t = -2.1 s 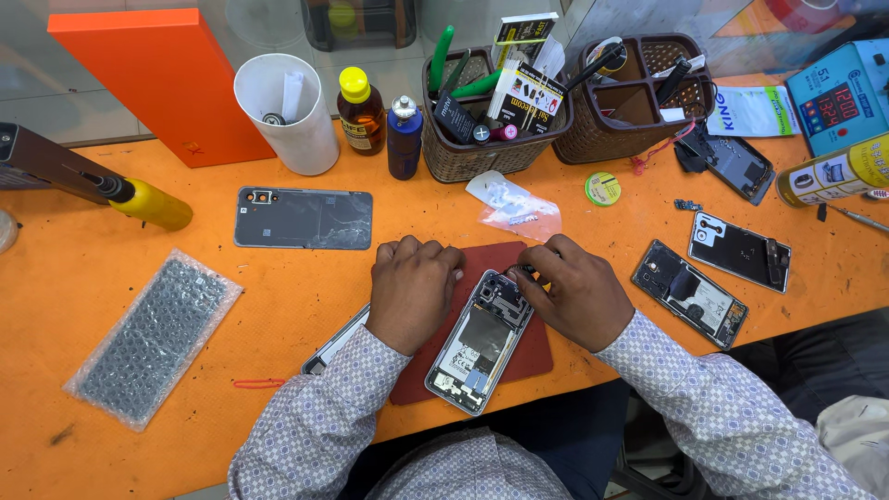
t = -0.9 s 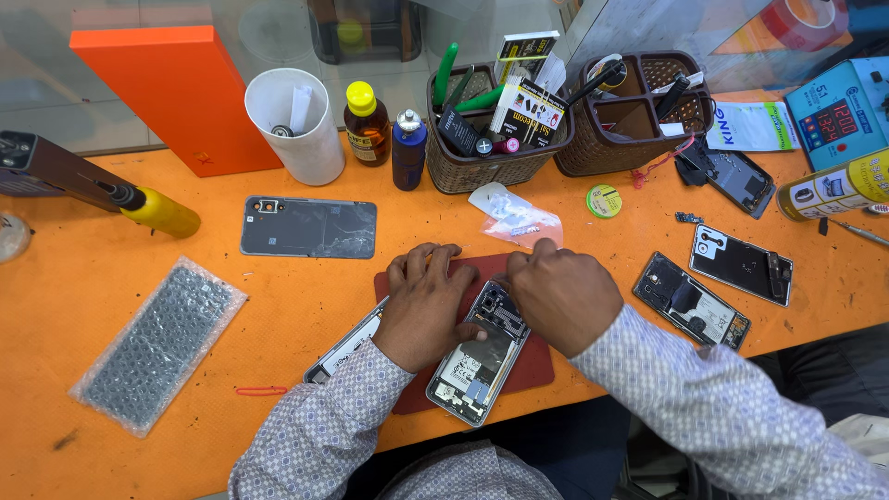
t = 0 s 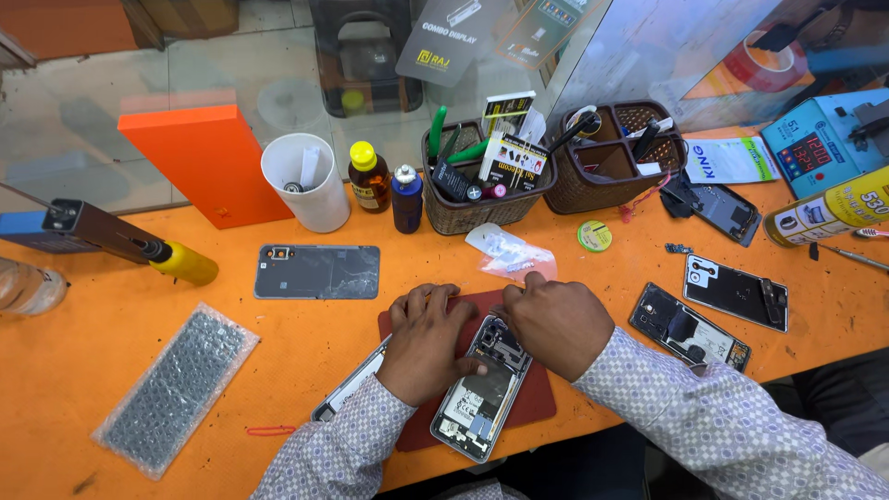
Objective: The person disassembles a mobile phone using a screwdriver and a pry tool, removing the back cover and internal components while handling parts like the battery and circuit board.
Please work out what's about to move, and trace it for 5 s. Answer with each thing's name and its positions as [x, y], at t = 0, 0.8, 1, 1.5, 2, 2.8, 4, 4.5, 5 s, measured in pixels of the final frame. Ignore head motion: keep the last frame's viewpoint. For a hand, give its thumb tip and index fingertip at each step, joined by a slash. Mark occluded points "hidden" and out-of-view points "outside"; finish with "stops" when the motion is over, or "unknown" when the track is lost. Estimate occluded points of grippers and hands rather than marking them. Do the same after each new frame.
black precision screwdriver: [506, 308] [510, 303] [520, 303] [519, 296] [509, 305] [528, 303] [517, 343] [473, 338] [504, 319]
right hand: [507, 319]/[529, 310] [502, 328]/[500, 313] [504, 322]/[525, 311] [505, 329]/[514, 303] [507, 331]/[500, 312] [512, 326]/[515, 307] [499, 357]/[504, 339] [482, 376]/[476, 356] [486, 350]/[505, 325]

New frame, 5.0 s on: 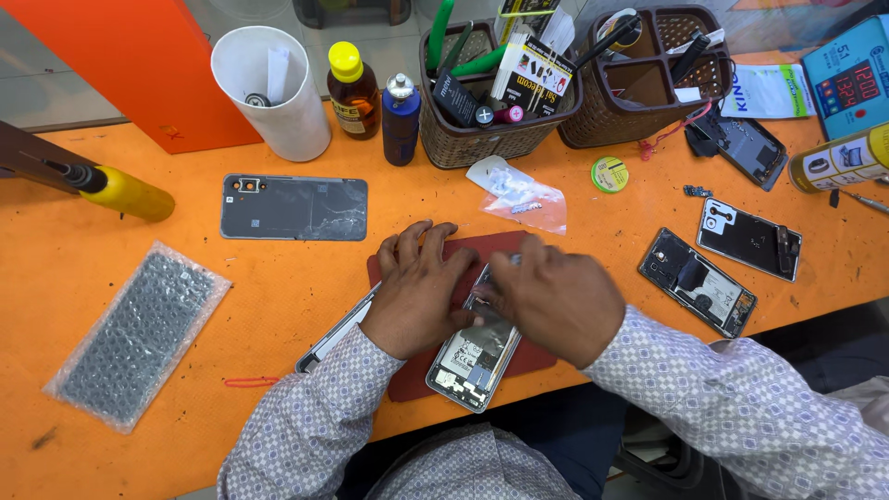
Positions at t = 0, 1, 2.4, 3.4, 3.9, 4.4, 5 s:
black precision screwdriver: [511, 264] [512, 278] [585, 256] stops
opened smartphone with exposed battery and circuit board: [476, 344] [476, 344] [476, 344] [476, 344] [489, 331] stops
black motherboard cover plate: [486, 292] [486, 292] [486, 292] [515, 286] [510, 286] [506, 289] [539, 271]
left hand: [475, 329]/[472, 260] [477, 327]/[473, 265] [455, 266]/[454, 255] [470, 341]/[481, 262] [490, 330]/[491, 250] stops
right hand: [490, 297]/[512, 271] [499, 307]/[493, 275] [578, 283]/[591, 264] [513, 327]/[521, 308] [516, 314]/[525, 303] [517, 317]/[525, 306] [555, 280]/[564, 267]

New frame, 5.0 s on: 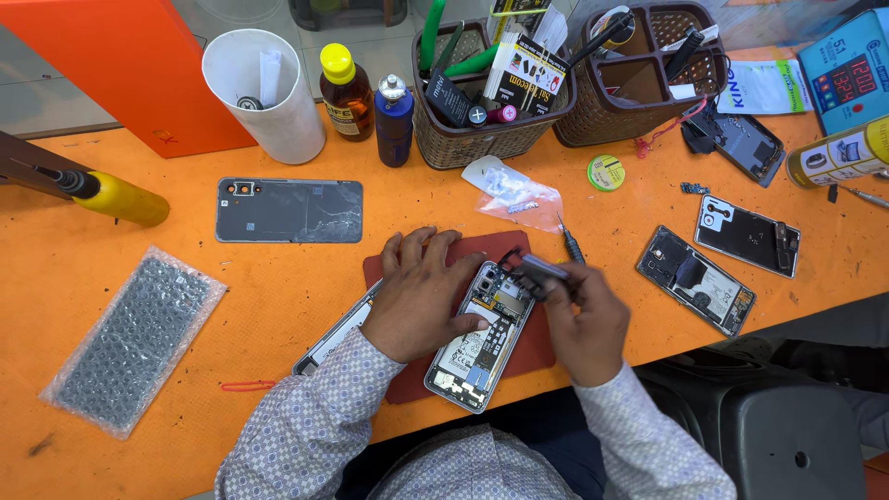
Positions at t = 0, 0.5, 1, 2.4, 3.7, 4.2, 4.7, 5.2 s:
black precision screwdriver: [572, 246] [580, 251] [588, 257] [567, 235] stops
black motherboard cover plate: [532, 274] [458, 196] stops
left hand: [482, 329]/[483, 255] [430, 252]/[421, 230] [437, 261]/[425, 252] [436, 233]/[425, 233] [459, 274]/[441, 262] [439, 244]/[425, 235] [417, 216]/[406, 212] [425, 221]/[415, 219]
right hand: [550, 281]/[559, 267] [474, 189]/[483, 177] [581, 278]/[598, 260] [495, 313]/[504, 309] [517, 323]/[521, 315] [512, 316]/[516, 311] [514, 314]/[519, 308] [516, 325]/[522, 316]

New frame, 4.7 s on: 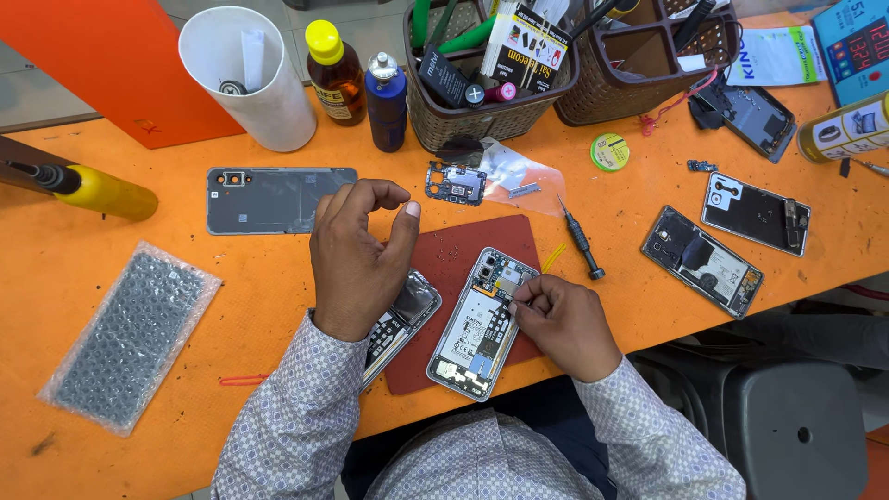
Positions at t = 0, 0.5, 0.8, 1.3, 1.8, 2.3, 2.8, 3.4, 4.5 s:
left hand: [411, 207]/[400, 203] [419, 211]/[409, 209] [430, 219]/[417, 212] [470, 367]/[490, 347] [471, 377]/[474, 360] [468, 379]/[474, 358] [475, 380]/[474, 357] stops
right hand: [514, 305]/[519, 298] [516, 316]/[522, 307] [519, 316]/[525, 311] [537, 329]/[539, 320] [521, 318]/[525, 309] [516, 316]/[525, 313] [514, 272]/[514, 258] [509, 279]/[504, 263] [517, 286]/[500, 261]

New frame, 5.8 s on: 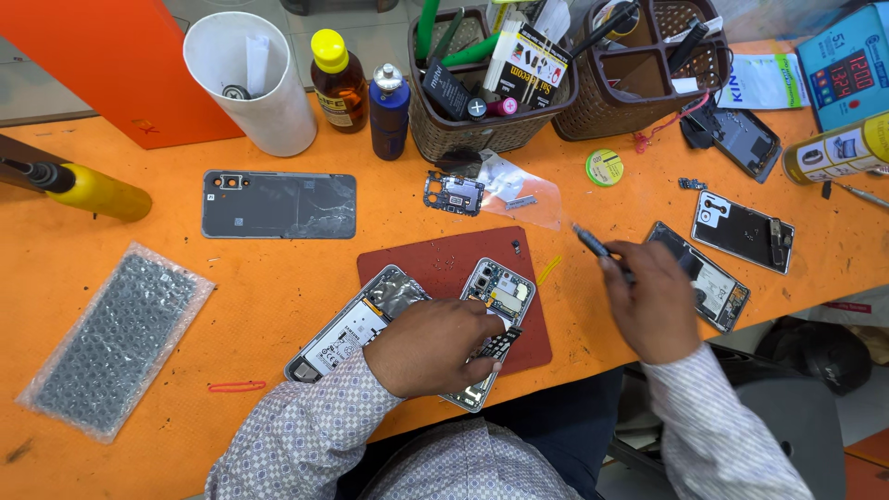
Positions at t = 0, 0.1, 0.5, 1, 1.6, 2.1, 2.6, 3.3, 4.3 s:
black precision screwdriver: [600, 250] [606, 267] [596, 263] [537, 273] [501, 276] [499, 276] [510, 276] [510, 282] [579, 284]
opened smartphone with exposed battery and circuit board: [490, 326] [491, 328] [481, 337] stops
left hand: [489, 372]/[491, 339] [494, 369]/[489, 336] [487, 321]/[480, 291] [477, 336]/[475, 267] [476, 336]/[471, 269] [474, 338]/[469, 268] [453, 283]/[454, 254] [454, 288]/[452, 255] [455, 269]/[454, 267]
right hand: [600, 263]/[610, 248] [617, 273]/[622, 255] [581, 266]/[604, 234] [521, 279]/[540, 251] [511, 282]/[511, 262] [503, 288]/[522, 272] [515, 282]/[518, 262] [521, 280]/[526, 265] [590, 278]/[596, 269]

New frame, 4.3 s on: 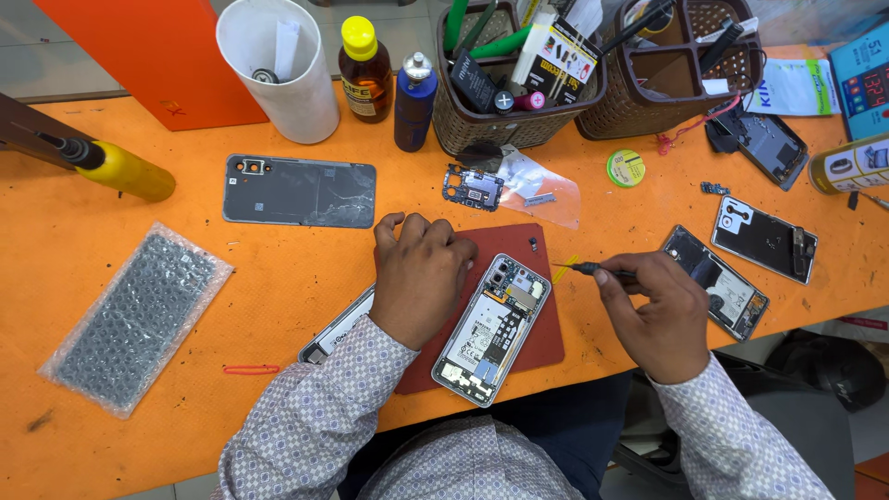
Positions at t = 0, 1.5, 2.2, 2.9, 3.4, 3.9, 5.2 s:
black precision screwdriver: [603, 271] [515, 290] [592, 288] [592, 244] [582, 239] hidden [592, 242]
opened smartphone with exposed battery and circuit board: [492, 329] [482, 332] [488, 327] [490, 327] [500, 326] [505, 318] [510, 312]
left hand: [467, 260]/[466, 258] [488, 303]/[487, 275] [484, 301]/[475, 284] [488, 317]/[474, 283] [505, 326]/[477, 274] [514, 356]/[490, 283] [522, 333]/[500, 259]
right hand: [603, 273]/[609, 265] [494, 297]/[495, 287] [586, 278]/[559, 291] [576, 256]/[595, 244] [574, 254]/[588, 240] [528, 212]/[534, 198] outside

